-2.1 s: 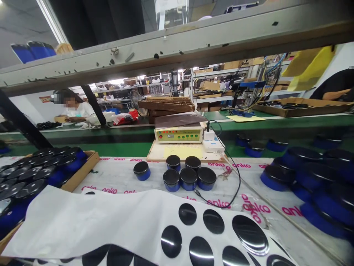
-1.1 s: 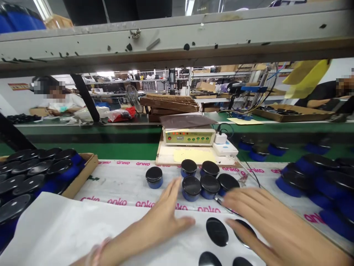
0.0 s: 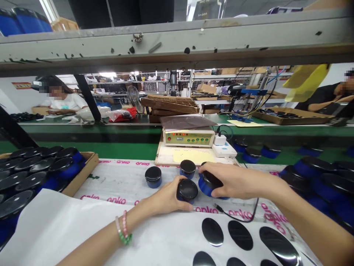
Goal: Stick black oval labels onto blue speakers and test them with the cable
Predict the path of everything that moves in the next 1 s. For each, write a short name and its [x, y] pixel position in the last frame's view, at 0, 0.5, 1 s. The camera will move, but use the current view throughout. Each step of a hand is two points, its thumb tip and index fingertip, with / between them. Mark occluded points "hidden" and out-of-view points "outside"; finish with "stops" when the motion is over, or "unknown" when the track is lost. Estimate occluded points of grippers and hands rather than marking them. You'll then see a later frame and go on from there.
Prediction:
blue speaker with black top: [188, 169] [188, 169] [189, 162]
blue speaker with black top: [210, 183] [207, 193] [207, 193]
left hand: [193, 214]/[189, 180] [194, 177]/[190, 162] [196, 171]/[192, 154]
right hand: [213, 195]/[199, 177] [201, 171]/[198, 161] [195, 164]/[186, 150]

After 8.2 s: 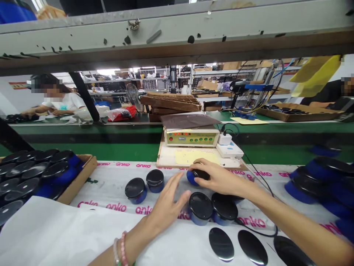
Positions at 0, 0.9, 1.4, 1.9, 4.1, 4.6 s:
blue speaker with black top: [136, 190] [136, 190] [136, 190] [136, 190] [127, 193] [130, 194]
blue speaker with black top: [198, 175] [147, 174] stops
blue speaker with black top: [200, 208] [200, 208] [204, 210] [200, 199] [186, 190] [186, 190]
blue speaker with black top: [237, 198] [228, 187] [225, 183] stops
black oval label: hidden hidden hidden hidden [173, 188] [128, 191]
left hand: [188, 192]/[185, 173] [149, 179]/[153, 161] [206, 234]/[200, 185] [208, 213]/[190, 171] [136, 204]/[124, 175] [140, 205]/[135, 183]
right hand: [196, 177]/[189, 169] [193, 183]/[187, 172] [227, 188]/[215, 171] [210, 207]/[203, 191] [178, 176]/[190, 180] [134, 178]/[140, 184]

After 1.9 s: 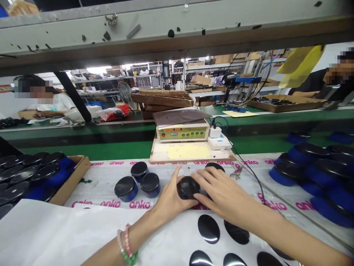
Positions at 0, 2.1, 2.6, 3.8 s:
blue speaker with black top: [126, 188] [118, 189] [122, 190] [123, 191]
blue speaker with black top: [188, 188] [177, 182] stops
black oval label: hidden [159, 180] [119, 187] [121, 188]
left hand: [196, 201]/[180, 164] [128, 199]/[115, 172] [133, 200]/[127, 179] [133, 199]/[128, 180]
right hand: [198, 196]/[192, 181] [164, 168]/[177, 172] [125, 175]/[132, 180] [128, 177]/[133, 181]

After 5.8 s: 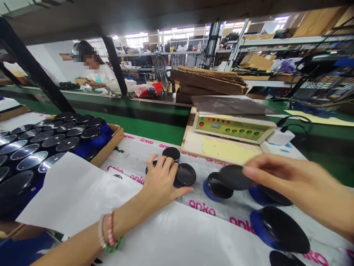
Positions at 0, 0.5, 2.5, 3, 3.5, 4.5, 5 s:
black oval label: [237, 177] [185, 174] [186, 173] [183, 170] stops
left hand: [193, 186]/[177, 168] [191, 188]/[181, 166] [188, 182]/[189, 162] outside/[249, 262] [227, 223]/[214, 181] [228, 205]/[226, 179] [227, 206]/[224, 177]
right hand: [232, 165]/[236, 172] [189, 163]/[197, 172] unknown

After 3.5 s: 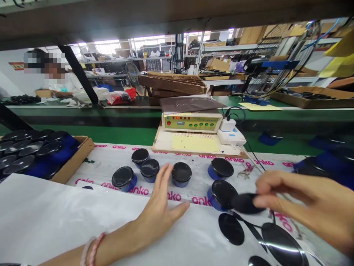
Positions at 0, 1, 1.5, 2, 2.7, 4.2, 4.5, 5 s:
blue speaker with black top: [181, 174] [182, 177] [182, 177] [181, 177] [181, 171] [175, 169] stops
blue speaker with black top: [222, 195] [222, 195] [222, 195] [222, 195] [222, 195] [200, 194] [202, 200] [204, 202]
black oval label: hidden [179, 172] [181, 172] [180, 173] [181, 169] [175, 166] stops
left hand: [183, 202]/[174, 170] [186, 188]/[185, 167] [186, 189]/[183, 166] [186, 188]/[184, 167] [182, 181]/[189, 167] [205, 210]/[193, 169] [211, 217]/[204, 183] [211, 218]/[207, 188]

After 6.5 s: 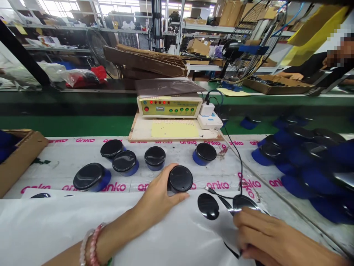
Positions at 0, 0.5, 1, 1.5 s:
black oval label: [202, 196] [189, 177] [181, 180] [182, 181]

